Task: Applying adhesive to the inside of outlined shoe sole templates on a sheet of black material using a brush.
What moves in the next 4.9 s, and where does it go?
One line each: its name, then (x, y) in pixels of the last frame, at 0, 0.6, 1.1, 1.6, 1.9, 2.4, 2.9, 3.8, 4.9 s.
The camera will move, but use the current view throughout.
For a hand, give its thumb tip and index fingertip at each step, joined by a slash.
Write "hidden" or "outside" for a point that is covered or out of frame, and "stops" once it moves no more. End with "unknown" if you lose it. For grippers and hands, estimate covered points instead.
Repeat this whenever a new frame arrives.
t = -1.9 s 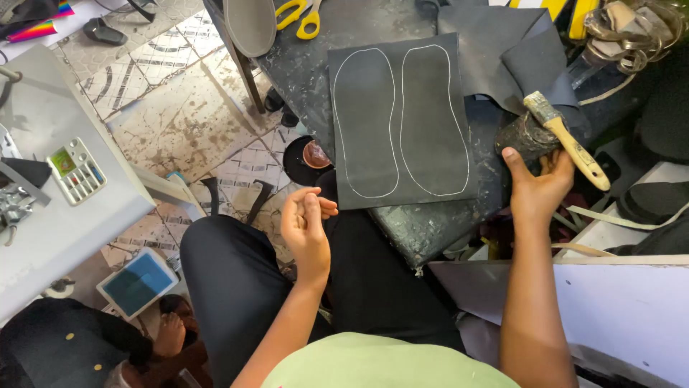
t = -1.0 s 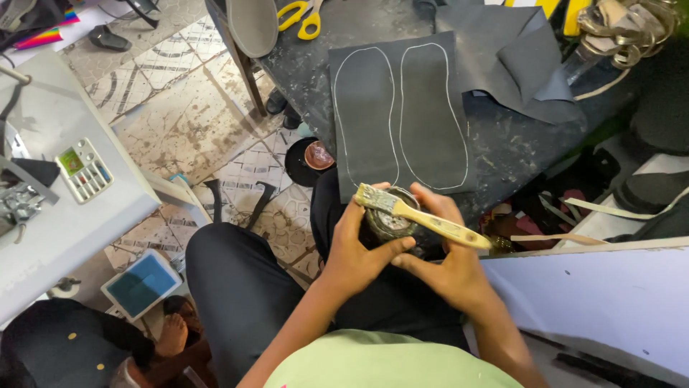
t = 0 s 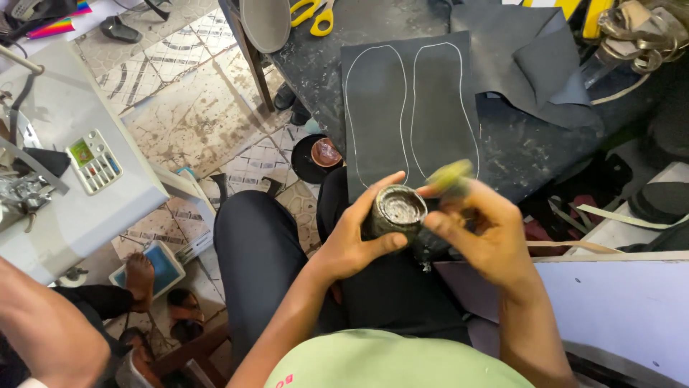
glue tin with lid: (396, 212) (397, 227) (407, 243) (402, 231) (398, 227) (407, 244) (380, 209) (394, 208) (386, 192)
wooden-handled glue brush: (452, 185) (460, 150) (486, 135) (445, 212) (452, 203) (443, 149) (513, 187) (433, 215) (466, 185)
left hand: (408, 242)/(398, 175) (415, 260)/(402, 194) (429, 281)/(401, 177) (426, 271)/(396, 166) (415, 262)/(390, 161) (421, 278)/(402, 163) (413, 247)/(343, 136) (427, 243)/(358, 137) (417, 231)/(348, 128)
right hand: (435, 213)/(437, 196) (431, 177)/(424, 181) (448, 172)/(438, 179) (421, 230)/(424, 211) (418, 236)/(421, 226) (432, 173)/(425, 182) (530, 209)/(557, 210) (412, 207)/(423, 200) (494, 161)/(489, 175)

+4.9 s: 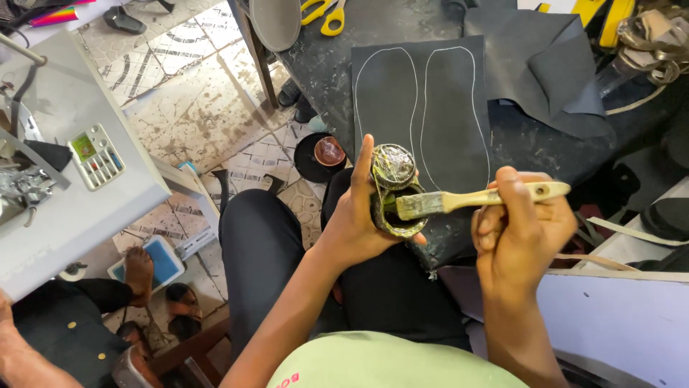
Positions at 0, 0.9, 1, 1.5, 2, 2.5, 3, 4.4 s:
glue tin with lid: (396, 203) (387, 163) (383, 149) (363, 45) (351, 21) (332, 57) stops
wooden-handled glue brush: (479, 198) (443, 149) (488, 84) (529, 124) (565, 159) (507, 154) (470, 41) (412, 33)
left hand: (426, 242)/(359, 136) (406, 181)/(357, 107) (415, 180)/(344, 95) (394, 61)/(317, 14) (379, 34)/outside (361, 83)/(285, 22) (371, 123)/(361, 98) (362, 123)/(364, 99)
right hand: (509, 174)/(503, 188) (474, 153)/(452, 165) (532, 110)/(502, 109) (683, 126)/(659, 129) (603, 170)/(580, 175) (536, 147)/(515, 150) (452, 41)/(458, 39) (402, 45)/(409, 38)

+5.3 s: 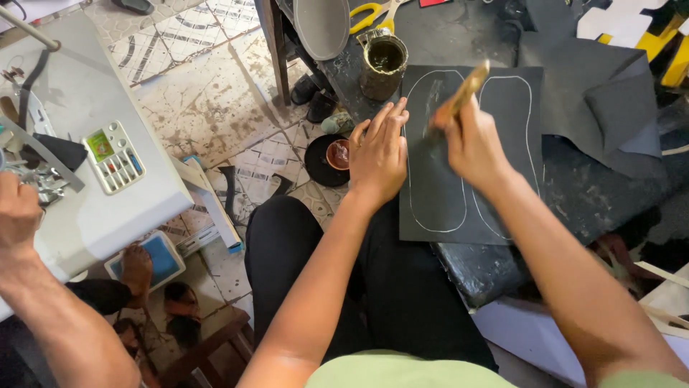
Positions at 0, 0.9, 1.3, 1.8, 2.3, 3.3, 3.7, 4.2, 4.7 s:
wooden-handled glue brush: (456, 101) (470, 173) (501, 189) (534, 198) (511, 145) (522, 180) (484, 136) (456, 205) (621, 153)
right hand: (449, 118)/(447, 104) (455, 192)/(457, 186) (533, 178)/(517, 183) (561, 190)/(524, 190) (498, 135)/(496, 118) (552, 171)/(512, 164) (482, 123)/(479, 122) (445, 214)/(454, 203) outside/(620, 142)

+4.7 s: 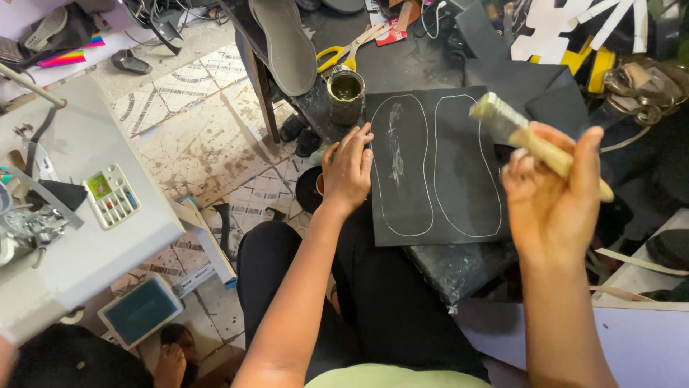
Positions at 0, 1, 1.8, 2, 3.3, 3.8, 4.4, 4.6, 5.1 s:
glue tin with lid: (346, 97) (351, 89) (352, 94) (353, 94) (356, 93) (361, 94) (347, 92) (344, 94) (346, 87)
wooden-handled glue brush: (538, 145) (375, 67) (362, 80) (379, 70) (404, 67) (385, 87) (464, 0) (475, 32) (409, 118)
left hand: (367, 152)/(370, 135) (373, 104)/(331, 78) (366, 106)/(333, 78) (369, 108)/(334, 78) (373, 107)/(337, 78) (374, 109)/(342, 76) (369, 99)/(324, 77) (362, 107)/(316, 83) (368, 151)/(372, 129)
right hand: (593, 137)/(537, 137) (369, 61)/(375, 63) (350, 89)/(361, 88) (364, 74)/(370, 74) (415, 49)/(410, 62) (400, 74)/(401, 83) (500, 12)/outside (493, 17)/(478, 25) (399, 131)/(408, 126)

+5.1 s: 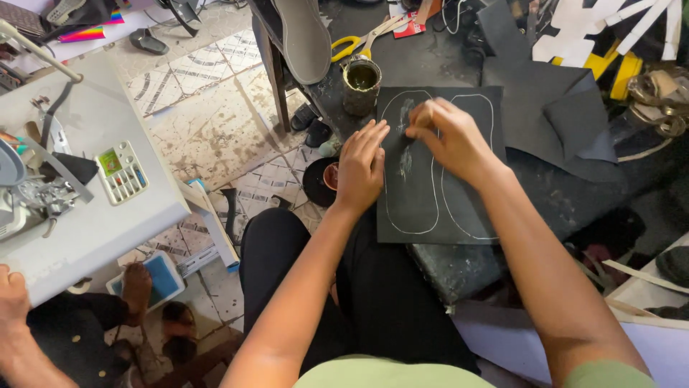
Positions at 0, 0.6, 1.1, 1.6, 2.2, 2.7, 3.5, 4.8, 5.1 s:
wooden-handled glue brush: (421, 117) (461, 154) (422, 90) (414, 186) (416, 170) (414, 82) (404, 146) (409, 173) (394, 156)
right hand: (410, 130)/(419, 125) (440, 161)/(439, 155) (418, 101)/(417, 95) (407, 198)/(410, 192) (410, 182)/(409, 176) (410, 88)/(417, 77) (397, 160)/(403, 153) (399, 189)/(402, 180) (394, 169)/(405, 163)

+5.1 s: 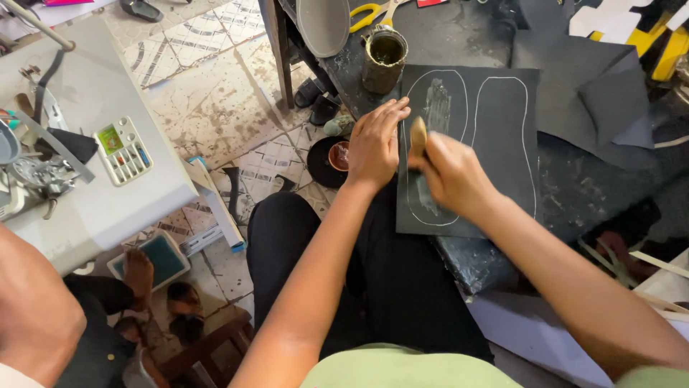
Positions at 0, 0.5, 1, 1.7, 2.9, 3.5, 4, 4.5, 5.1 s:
wooden-handled glue brush: (417, 145) (419, 164) (415, 134) (438, 194) (480, 163) (463, 198) (465, 194) (480, 184) (483, 186)
left hand: (393, 129)/(407, 112) (393, 126)/(405, 112) (393, 126)/(406, 114) (395, 127)/(407, 115) (409, 126)/(405, 110) (401, 128)/(406, 108) stops
right hand: (416, 159)/(428, 153) (413, 172)/(418, 163) (410, 156)/(419, 150) (438, 211)/(439, 199) (460, 176)/(469, 170) (452, 208)/(452, 198) (450, 208)/(452, 199) (461, 195)/(463, 186) (465, 197)/(469, 189)

